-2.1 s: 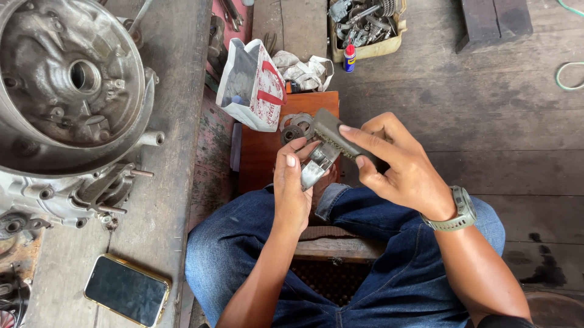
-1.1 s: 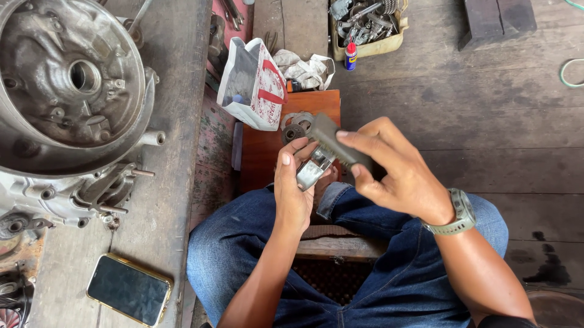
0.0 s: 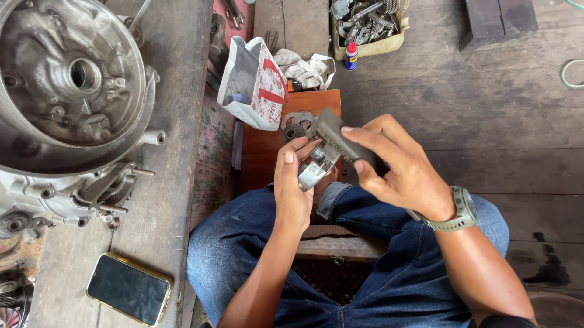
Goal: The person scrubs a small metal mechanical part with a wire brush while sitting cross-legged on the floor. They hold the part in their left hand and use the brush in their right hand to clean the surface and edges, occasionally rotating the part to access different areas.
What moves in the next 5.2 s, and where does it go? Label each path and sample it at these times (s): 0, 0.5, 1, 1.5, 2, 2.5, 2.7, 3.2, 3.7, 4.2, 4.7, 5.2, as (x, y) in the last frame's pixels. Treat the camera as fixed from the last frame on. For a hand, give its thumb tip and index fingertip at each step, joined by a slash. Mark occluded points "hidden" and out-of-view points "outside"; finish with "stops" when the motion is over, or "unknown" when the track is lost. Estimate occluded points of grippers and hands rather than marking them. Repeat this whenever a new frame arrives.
dark gray wire brush: (351, 147) (352, 146) (347, 151) (355, 141) (349, 149) (357, 140) (350, 148) (355, 142) (346, 153) (351, 146) (353, 143) (338, 154)
right hand: (359, 158)/(344, 132) (360, 159)/(346, 133) (356, 164)/(340, 139) (361, 154)/(347, 127) (356, 161)/(341, 136) (362, 151)/(348, 125) (358, 159)/(344, 134) (363, 153)/(349, 127) (358, 164)/(339, 141) (359, 157)/(343, 133) (363, 154)/(347, 130) (353, 170)/(337, 148)

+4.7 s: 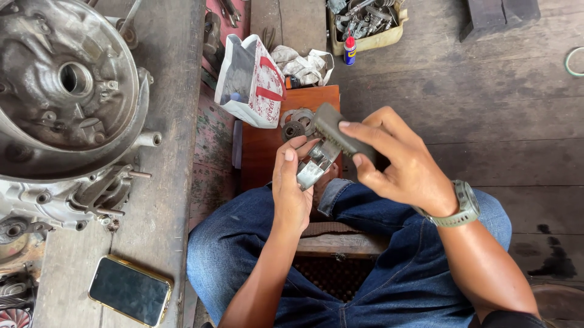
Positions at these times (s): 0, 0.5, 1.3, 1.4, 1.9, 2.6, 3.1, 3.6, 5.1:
perforated metal clutch basket: (316, 166) (310, 168) (310, 169) (315, 164) (308, 171) (310, 168) (308, 168) (316, 162) (306, 150)
dark gray wire brush: (349, 141) (334, 153) (336, 146) (341, 136) (334, 149) (335, 145) (333, 149) (343, 132) (345, 135)
left hand: (290, 150)/(303, 138) (286, 151)/(304, 138) (285, 152)/(305, 138) (284, 154)/(303, 140) (284, 152)/(305, 139) (284, 151)/(307, 138) (283, 150)/(305, 138) (285, 151)/(305, 137) (300, 160)/(280, 126)
right hand: (359, 152)/(343, 128) (350, 168)/(333, 146) (355, 157)/(336, 143) (363, 150)/(342, 131) (354, 162)/(335, 148) (356, 157)/(338, 140) (352, 162)/(334, 146) (362, 145)/(343, 127) (353, 146)/(341, 123)

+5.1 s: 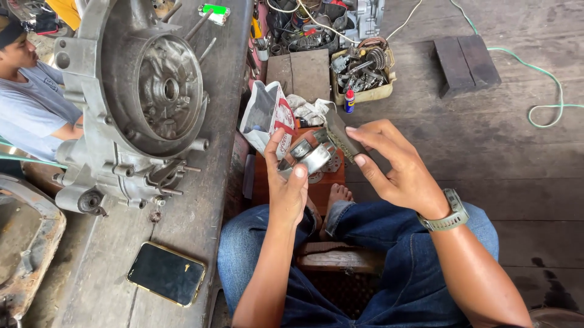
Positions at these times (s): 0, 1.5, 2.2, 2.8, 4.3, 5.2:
perforated metal clutch basket: (310, 157) (309, 156) (307, 160) (301, 163) (297, 162) (293, 162)
dark gray wire brush: (351, 143) (346, 139) (342, 153) (343, 146) (344, 148) (341, 155)
left hand: (305, 167)/(283, 131) (266, 151)/(304, 137) (264, 154)/(295, 138) (259, 156)/(293, 140) (269, 165)/(275, 136) (275, 176)/(267, 131)
right hand: (360, 155)/(347, 131) (354, 149)/(346, 122) (352, 156)/(340, 134) (351, 152)/(342, 129) (342, 164)/(345, 137) (345, 172)/(349, 147)

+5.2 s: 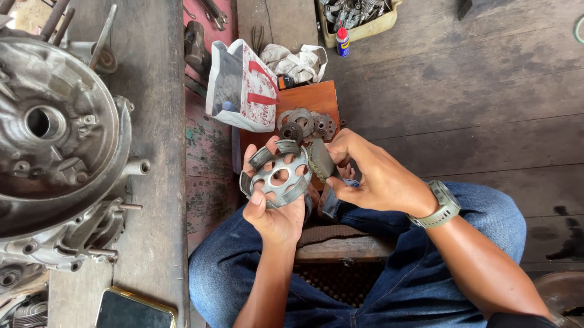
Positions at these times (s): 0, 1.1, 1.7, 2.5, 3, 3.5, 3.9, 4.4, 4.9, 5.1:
left hand: (259, 192)/(249, 145) (257, 193)/(236, 145) (241, 181)/(234, 145) (244, 180)/(236, 143) (238, 176)/(240, 141) (230, 175)/(261, 147) (239, 174)/(268, 154) (242, 170)/(271, 154) (240, 174)/(270, 156) (238, 173)/(269, 154)
right hand: (331, 180)/(331, 156) (326, 177)/(325, 149) (326, 181)/(326, 157) (324, 184)/(326, 160) (328, 181)/(326, 159) (332, 167)/(324, 146) (330, 175)/(323, 149) (330, 179)/(324, 148) (328, 182)/(327, 154) (327, 176)/(330, 152)

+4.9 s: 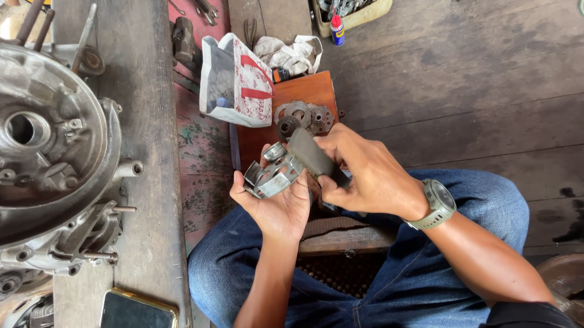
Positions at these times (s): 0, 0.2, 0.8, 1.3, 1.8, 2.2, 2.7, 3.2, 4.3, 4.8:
dark gray wire brush: (320, 159) (322, 155) (323, 158) (320, 151) (321, 147) (320, 147) (316, 153) (323, 147) (319, 156) (319, 156)
right hand: (324, 178)/(321, 149) (323, 172)/(324, 147) (328, 173)/(324, 148) (329, 162)/(321, 141) (333, 151)/(320, 137) (331, 150)/(323, 139) (327, 156)/(314, 146) (329, 159)/(320, 138) (322, 170)/(314, 143) (321, 174)/(321, 149)

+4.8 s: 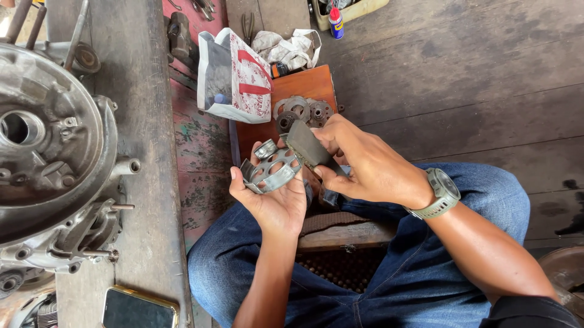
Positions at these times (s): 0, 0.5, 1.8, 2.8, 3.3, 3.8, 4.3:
left hand: (229, 166)/(259, 146) (223, 169)/(249, 144) (226, 169)/(254, 146) (231, 163)/(267, 147) (229, 165)/(266, 149) (230, 165)/(267, 148) (228, 166)/(271, 147)
right hand: (320, 170)/(318, 144) (322, 176)/(322, 150) (319, 179)/(320, 151) (325, 168)/(320, 147) (327, 164)/(326, 142) (320, 175)/(322, 156) (329, 166)/(330, 141)

